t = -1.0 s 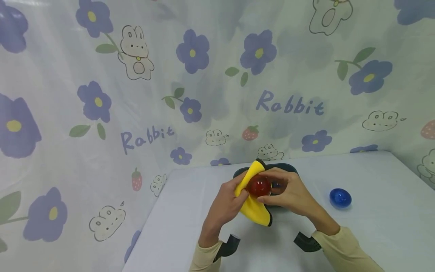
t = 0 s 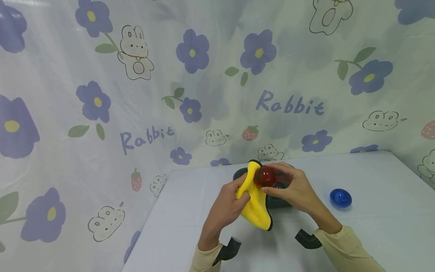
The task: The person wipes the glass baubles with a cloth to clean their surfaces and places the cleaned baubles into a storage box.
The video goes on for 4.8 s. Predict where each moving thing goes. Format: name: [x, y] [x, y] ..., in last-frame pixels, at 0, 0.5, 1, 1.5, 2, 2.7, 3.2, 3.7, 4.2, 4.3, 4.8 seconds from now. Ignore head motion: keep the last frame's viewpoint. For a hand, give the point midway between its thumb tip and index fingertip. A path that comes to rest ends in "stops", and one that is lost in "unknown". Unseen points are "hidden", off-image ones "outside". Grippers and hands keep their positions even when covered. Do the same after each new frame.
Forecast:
red glass bauble: [265, 178] [266, 179] [264, 186] [261, 190] [260, 186] [264, 180] [266, 178] [266, 181] [264, 187] [263, 188] [261, 190]
right hand: [257, 178] [258, 181] [254, 188] [252, 192] [253, 187] [257, 181] [258, 179] [258, 184] [254, 190] stops

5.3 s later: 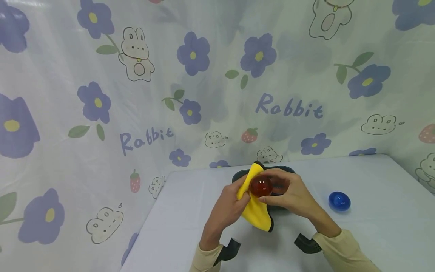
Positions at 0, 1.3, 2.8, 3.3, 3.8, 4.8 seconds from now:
red glass bauble: [261, 187] [265, 182] [261, 186] [264, 181] [266, 179] [262, 193]
right hand: [253, 188] [258, 185] [254, 187] [257, 182] [259, 180] [252, 195]

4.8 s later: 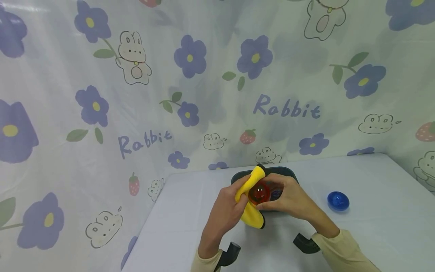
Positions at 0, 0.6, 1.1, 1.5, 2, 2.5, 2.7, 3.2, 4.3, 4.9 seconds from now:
red glass bauble: [260, 193] [258, 190] [260, 184] [263, 180] [263, 181] [261, 188] [259, 191] [257, 192] [260, 182] [262, 182]
right hand: [250, 196] [250, 191] [253, 186] [256, 182] [255, 182] [253, 190] [250, 193] [249, 194] [254, 183] [256, 183]

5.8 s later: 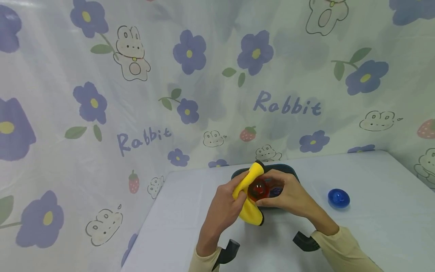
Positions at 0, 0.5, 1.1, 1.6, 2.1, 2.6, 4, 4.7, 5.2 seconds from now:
red glass bauble: [258, 190] [257, 190] [260, 180] [263, 177] [262, 181] [260, 187] [260, 181] [262, 179] [262, 183]
right hand: [250, 192] [250, 191] [255, 181] [257, 179] [254, 182] [251, 188] [254, 183] [254, 181] [255, 185]

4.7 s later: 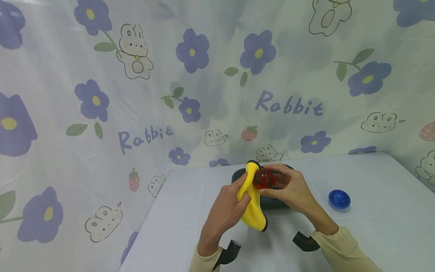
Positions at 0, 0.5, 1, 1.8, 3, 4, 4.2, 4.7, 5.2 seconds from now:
red glass bauble: [263, 179] [264, 183] [260, 190] [262, 181] [261, 185] [259, 183] [261, 180] stops
right hand: [255, 181] [256, 185] [251, 192] [255, 182] [253, 187] [253, 184] [254, 183] stops

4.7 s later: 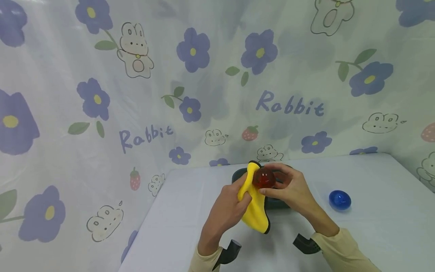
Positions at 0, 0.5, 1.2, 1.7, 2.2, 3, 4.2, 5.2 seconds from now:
yellow cloth with black trim: [254, 199] [252, 198] [249, 196] [249, 200] [250, 201] [248, 194] [245, 200] [234, 201]
red glass bauble: [264, 178] [263, 180] [259, 190] [258, 188] [259, 182] [263, 179] [256, 187] [262, 174]
left hand: [245, 187] [243, 184] [242, 184] [242, 184] [242, 188] [239, 182] [238, 184] [222, 184]
right hand: [256, 179] [256, 181] [250, 191] [250, 189] [252, 183] [256, 181] [251, 188] [257, 175]

